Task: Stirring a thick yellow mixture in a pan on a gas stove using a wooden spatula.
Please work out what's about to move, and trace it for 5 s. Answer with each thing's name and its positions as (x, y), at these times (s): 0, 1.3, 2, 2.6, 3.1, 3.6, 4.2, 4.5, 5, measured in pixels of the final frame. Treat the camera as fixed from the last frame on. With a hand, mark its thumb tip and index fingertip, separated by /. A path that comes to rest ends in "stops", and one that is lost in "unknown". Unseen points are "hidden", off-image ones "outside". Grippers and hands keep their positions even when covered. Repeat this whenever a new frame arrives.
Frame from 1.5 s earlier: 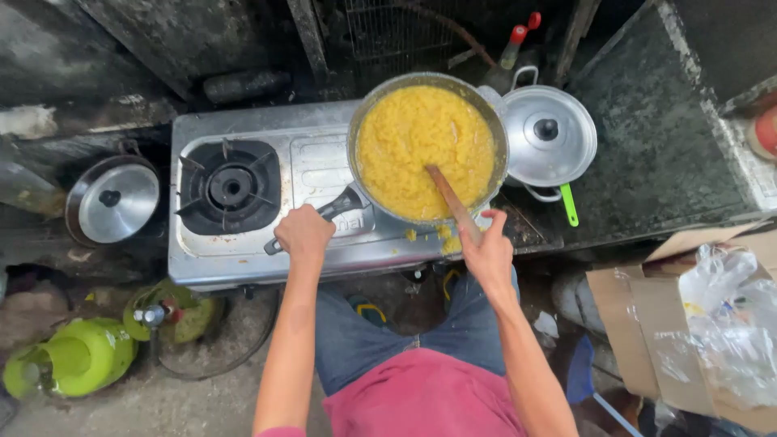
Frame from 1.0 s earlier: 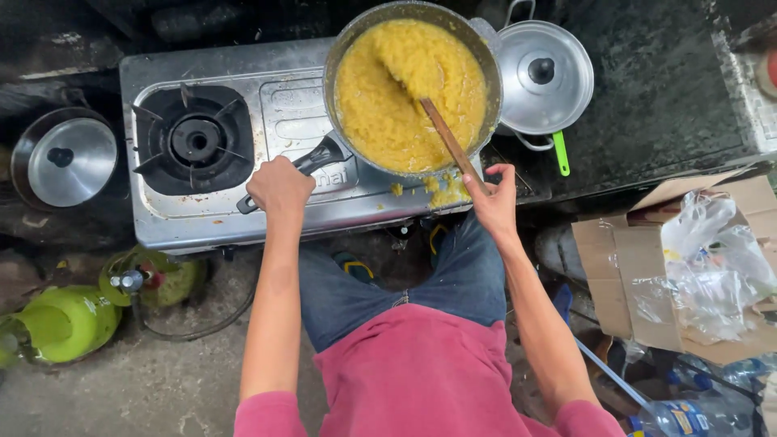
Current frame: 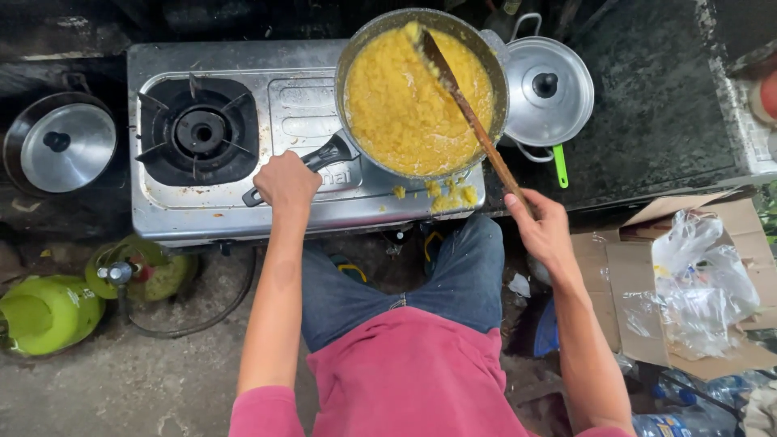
wooden spatula: (474, 121) (522, 171) (496, 136) (541, 129) (497, 138) (551, 135) (478, 135) (484, 148) (546, 106)
right hand: (509, 198)/(507, 194) (567, 218)/(594, 203) (520, 174)/(532, 158) (591, 185)/(601, 155) (539, 179)/(539, 159) (616, 185)/(616, 161) (518, 170)/(519, 148) (544, 190)/(542, 164) (623, 118)/(620, 119)

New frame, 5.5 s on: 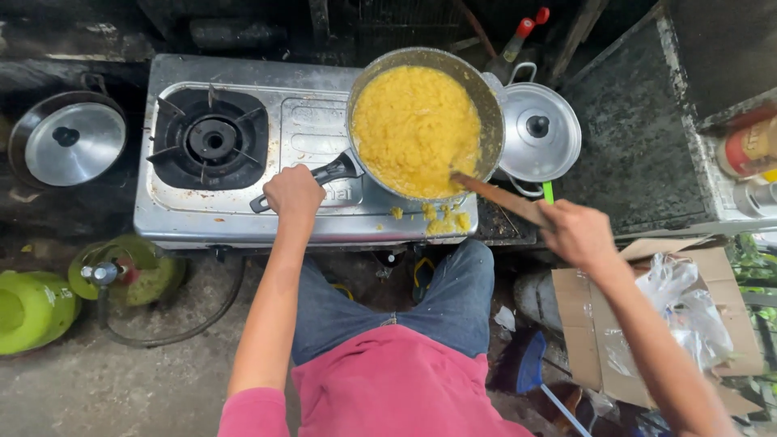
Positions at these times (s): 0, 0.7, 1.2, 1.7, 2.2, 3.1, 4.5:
wooden spatula: (498, 197) (429, 170) (490, 175) (496, 223) (426, 205) (421, 190) (474, 195)
right hand: (545, 232)/(543, 212) (460, 222)/(453, 230) (525, 226)/(519, 247) (537, 275)/(544, 241) (436, 249)/(449, 209) (435, 245)/(468, 216) (499, 252)/(474, 240)

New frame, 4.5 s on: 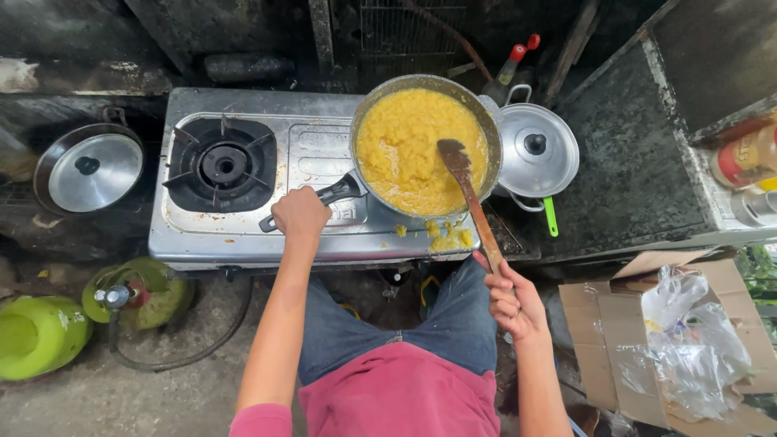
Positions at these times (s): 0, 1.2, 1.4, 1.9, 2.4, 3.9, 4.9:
wooden spatula: (475, 209) (458, 212) (453, 204) (453, 199) (464, 187) (483, 173) (499, 180)
right hand: (502, 264)/(476, 253) (480, 250)/(500, 215) (466, 237)/(492, 205) (461, 236)/(489, 215) (474, 240)/(502, 225) (504, 223)/(524, 198) (522, 224)/(534, 187)

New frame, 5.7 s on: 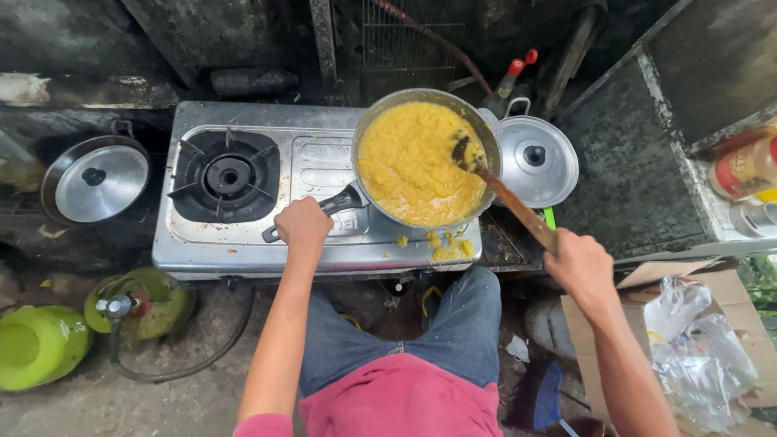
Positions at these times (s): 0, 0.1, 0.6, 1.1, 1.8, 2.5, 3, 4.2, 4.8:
wooden spatula: (506, 195) (519, 193) (484, 190) (486, 187) (469, 203) (508, 188) (457, 211) (483, 196) (464, 205)
right hand: (544, 256)/(557, 243) (565, 259)/(578, 251) (509, 242)/(513, 233) (533, 254)/(538, 236) (498, 258)/(497, 246) (548, 254)/(556, 244) (484, 263)/(486, 251) (513, 243)/(516, 236) (503, 263)/(512, 255)

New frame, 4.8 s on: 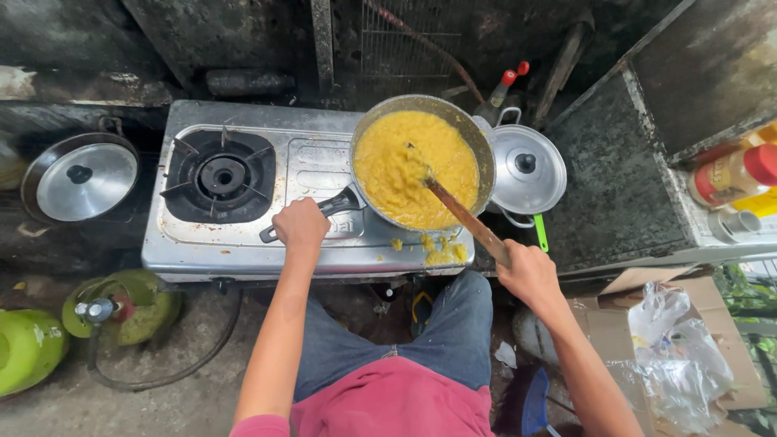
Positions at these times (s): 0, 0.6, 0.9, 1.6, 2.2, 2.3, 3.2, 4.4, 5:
wooden spatula: (459, 210) (492, 215) (456, 220) (455, 206) (474, 207) (463, 209) (492, 179) (491, 172) (465, 196)
right hand: (496, 268)/(504, 260) (535, 257)/(536, 252) (478, 262)/(478, 255) (502, 270)/(506, 257) (503, 248)/(506, 238) (492, 251)/(492, 241) (540, 236)/(542, 228) (540, 234)/(543, 227) (494, 236)/(494, 224)

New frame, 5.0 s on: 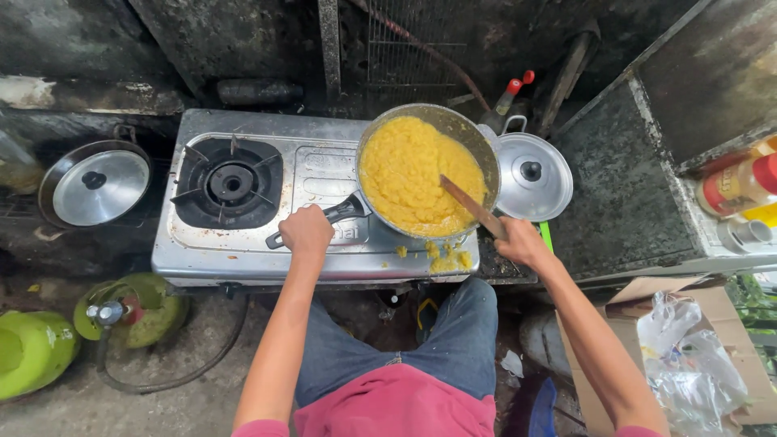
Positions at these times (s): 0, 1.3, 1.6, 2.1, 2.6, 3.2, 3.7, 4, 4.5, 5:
wooden spatula: (469, 203) (494, 237) (455, 241) (423, 214) (460, 223) (489, 223) (467, 200) (459, 220) (511, 212) (469, 215)
right hand: (498, 242)/(498, 231) (538, 282)/(537, 273) (496, 283)/(493, 278) (438, 284)/(445, 276) (476, 303)/(482, 296) (520, 271)/(531, 270) (487, 244)/(504, 244) (509, 275)/(516, 271) (550, 242)/(556, 247) (509, 263)/(517, 250)

